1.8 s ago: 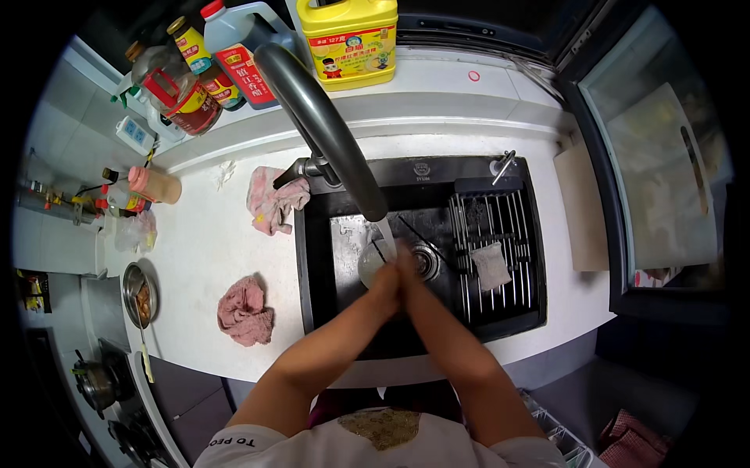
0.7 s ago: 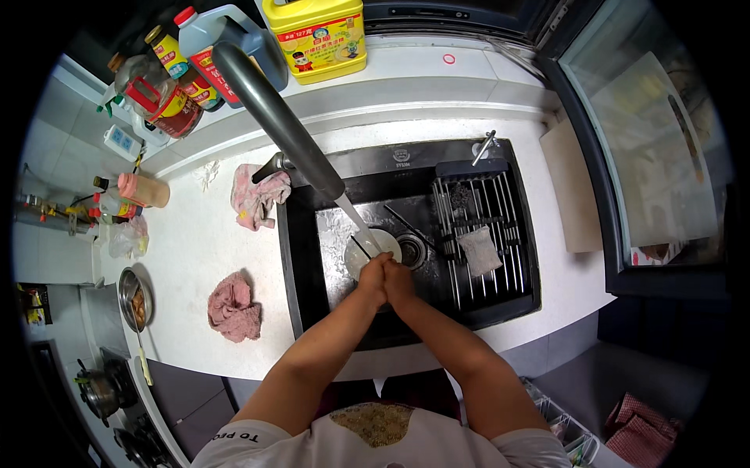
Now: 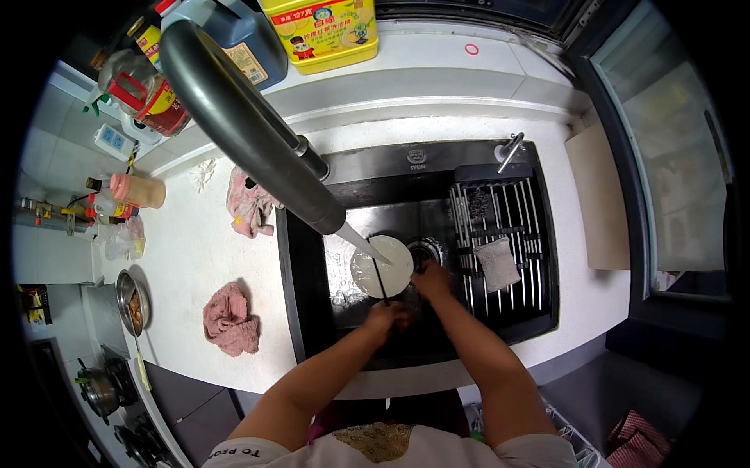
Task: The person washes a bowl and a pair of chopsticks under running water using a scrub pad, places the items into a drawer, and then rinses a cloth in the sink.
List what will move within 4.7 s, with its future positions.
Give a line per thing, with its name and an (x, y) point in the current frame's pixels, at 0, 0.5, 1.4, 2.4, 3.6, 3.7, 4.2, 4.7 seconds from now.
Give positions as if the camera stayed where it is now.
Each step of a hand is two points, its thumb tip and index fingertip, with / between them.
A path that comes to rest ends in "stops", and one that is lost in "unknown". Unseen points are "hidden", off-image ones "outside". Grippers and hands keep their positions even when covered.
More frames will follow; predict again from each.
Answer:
pair of black chopsticks: (381, 284) (391, 306) (376, 348) (359, 351) (371, 325) (368, 328) (362, 309) (369, 310)
gray scrub pad: (497, 264) (502, 253) (399, 256) (397, 259) (397, 246) (392, 249) (390, 262) (377, 265)
left hand: (398, 303)/(401, 306) (391, 308)/(396, 310) (382, 308)/(385, 327) (350, 336)/(355, 341) (362, 325)/(371, 338) (358, 326)/(368, 340) (361, 313)/(366, 327) (367, 304)/(376, 319)
right hand: (413, 276)/(422, 270) (495, 263)/(498, 244) (398, 246)/(393, 258) (397, 252)/(396, 262) (397, 239)/(383, 242) (400, 233)/(389, 232) (393, 246)/(388, 252) (380, 253)/(369, 262)

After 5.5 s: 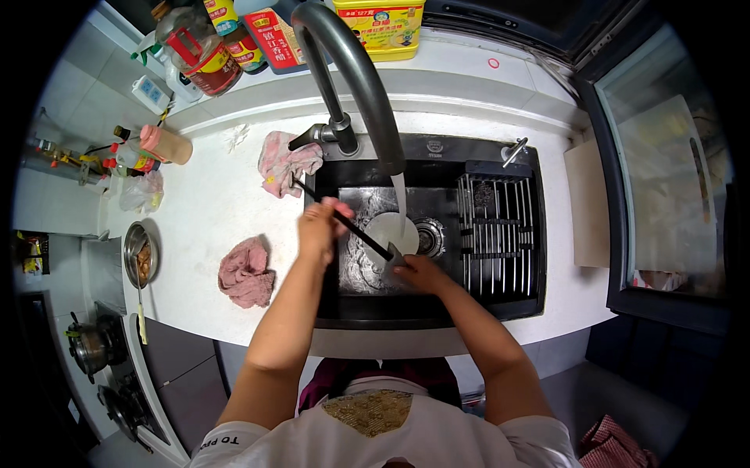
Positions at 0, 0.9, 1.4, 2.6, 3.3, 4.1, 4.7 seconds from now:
white bowl: (390, 238) (391, 252) (394, 244) (411, 244) (398, 249) (392, 235) (391, 230)
pair of black chopsticks: (343, 219) (257, 195) stops
gray scrub pad: (394, 260) (387, 272) (375, 269) (460, 238) (409, 219) (411, 234) (421, 223)
left hand: (329, 199)/(337, 204) (391, 251)/(377, 259) (374, 253)/(369, 238) (379, 214)/(399, 227) (376, 231)/(379, 260) (398, 239)/(398, 234) (370, 215)/(377, 212)
right hand: (397, 272)/(401, 269) (381, 276)/(387, 270) (366, 279)/(371, 261) (450, 233)/(442, 230) (413, 215)/(399, 218) (418, 232)/(418, 226) (426, 227)/(423, 216)

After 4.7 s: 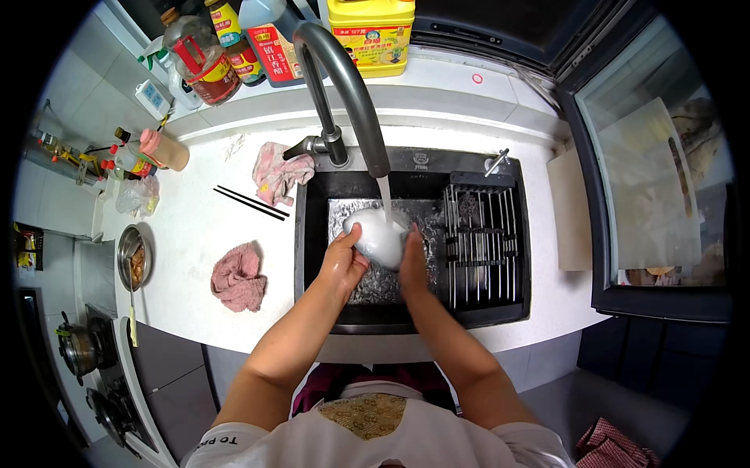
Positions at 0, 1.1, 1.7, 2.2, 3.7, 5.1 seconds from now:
white bowl: (379, 238) (385, 248) (383, 264) (381, 260) (403, 141) (412, 169)
gray scrub pad: (407, 230) (410, 224) (381, 282) (415, 247) (451, 90) (413, 148)
left hand: (358, 222)/(365, 219) (354, 235)/(372, 231) (374, 246)/(367, 254) (344, 190)/(319, 175) (400, 150)/(387, 159) (406, 180)/(396, 185)
right hand: (412, 234)/(409, 224) (421, 227)/(406, 226) (368, 289)/(380, 279) (398, 243)/(395, 245) (460, 65)/(448, 73) (430, 157)/(417, 133)

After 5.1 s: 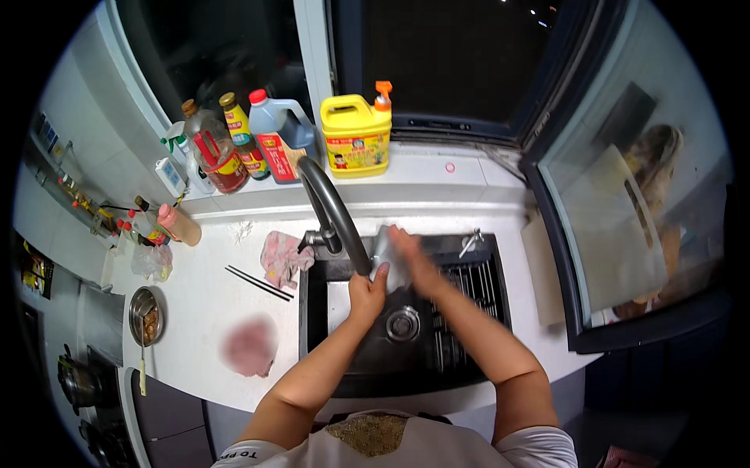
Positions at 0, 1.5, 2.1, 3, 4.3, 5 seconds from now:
white bowl: (390, 259) (366, 335) (348, 332) (336, 341) (345, 352) (335, 318)
gray scrub pad: (388, 243) (401, 308) (370, 321) (319, 352) (373, 346) (358, 343)
left hand: (386, 269)/(378, 272) (337, 315)/(353, 313) (350, 328)/(347, 319) (317, 324)/(334, 321) (331, 311)/(347, 309) (290, 315)/(311, 328)
right hand: (401, 250)/(392, 230) (398, 321)/(396, 305) (375, 336)/(378, 313) (320, 361)/(310, 330) (356, 353)/(360, 345) (379, 314)/(351, 309)

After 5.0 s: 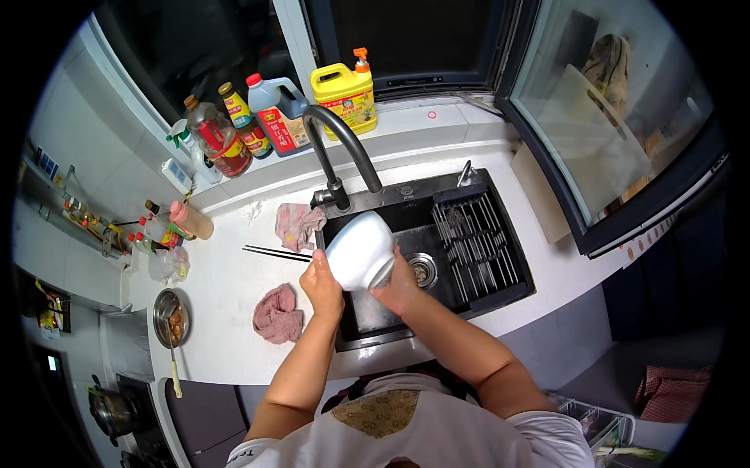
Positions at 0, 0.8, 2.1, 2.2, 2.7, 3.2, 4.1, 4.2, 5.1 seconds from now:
white bowl: (360, 252) (362, 261) (388, 285) (389, 286) (385, 258) (382, 253) (378, 257) (374, 258) (366, 269)
gray scrub pad: (384, 276) (368, 262) (368, 251) (388, 241) (420, 240) (371, 288) (363, 288) (365, 285) (404, 276)
left hand: (318, 250)/(338, 262) (320, 256)/(344, 249) (365, 254)/(376, 257) (363, 255)/(375, 261) (355, 260)/(364, 248) (365, 263)/(368, 255) (358, 275)/(356, 253) (352, 274)/(354, 252) (331, 229)/(367, 233)
right hand: (399, 244)/(372, 246) (367, 291)/(364, 265) (374, 250)/(370, 242) (392, 236)/(378, 253) (409, 234)/(395, 237) (372, 304)/(371, 286) (360, 297)/(355, 284) (377, 295)/(367, 286) (393, 285)/(390, 276)

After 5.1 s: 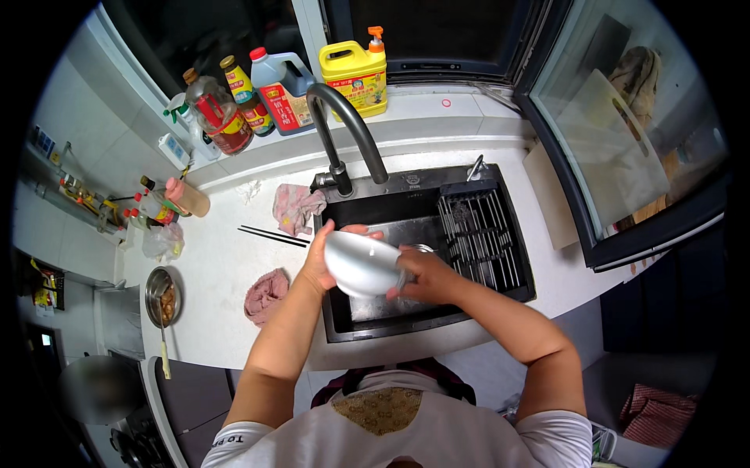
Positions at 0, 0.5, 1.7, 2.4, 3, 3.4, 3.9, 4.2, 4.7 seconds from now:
white bowl: (364, 263) (378, 242) (367, 243) (363, 252) (384, 248) (381, 237) (392, 242) (386, 253) (383, 259)
gray scrub pad: (404, 275) (377, 241) (390, 246) (361, 240) (422, 252) (405, 222) (412, 237) (416, 245) (407, 252)
left hand: (331, 218)/(369, 225) (352, 239)/(359, 259) (365, 241)/(366, 236) (350, 236)/(357, 237) (360, 211)/(366, 220) (314, 179)/(317, 181) (381, 238)/(387, 244) (368, 254)/(378, 251) (367, 259)/(370, 250)
right hand: (392, 284)/(390, 274) (371, 270)/(373, 241) (397, 252)/(397, 238) (367, 263)/(365, 239) (417, 221)/(399, 230) (394, 218)/(391, 224) (378, 266)/(385, 258) (408, 275)/(399, 264) (399, 288)/(395, 275)

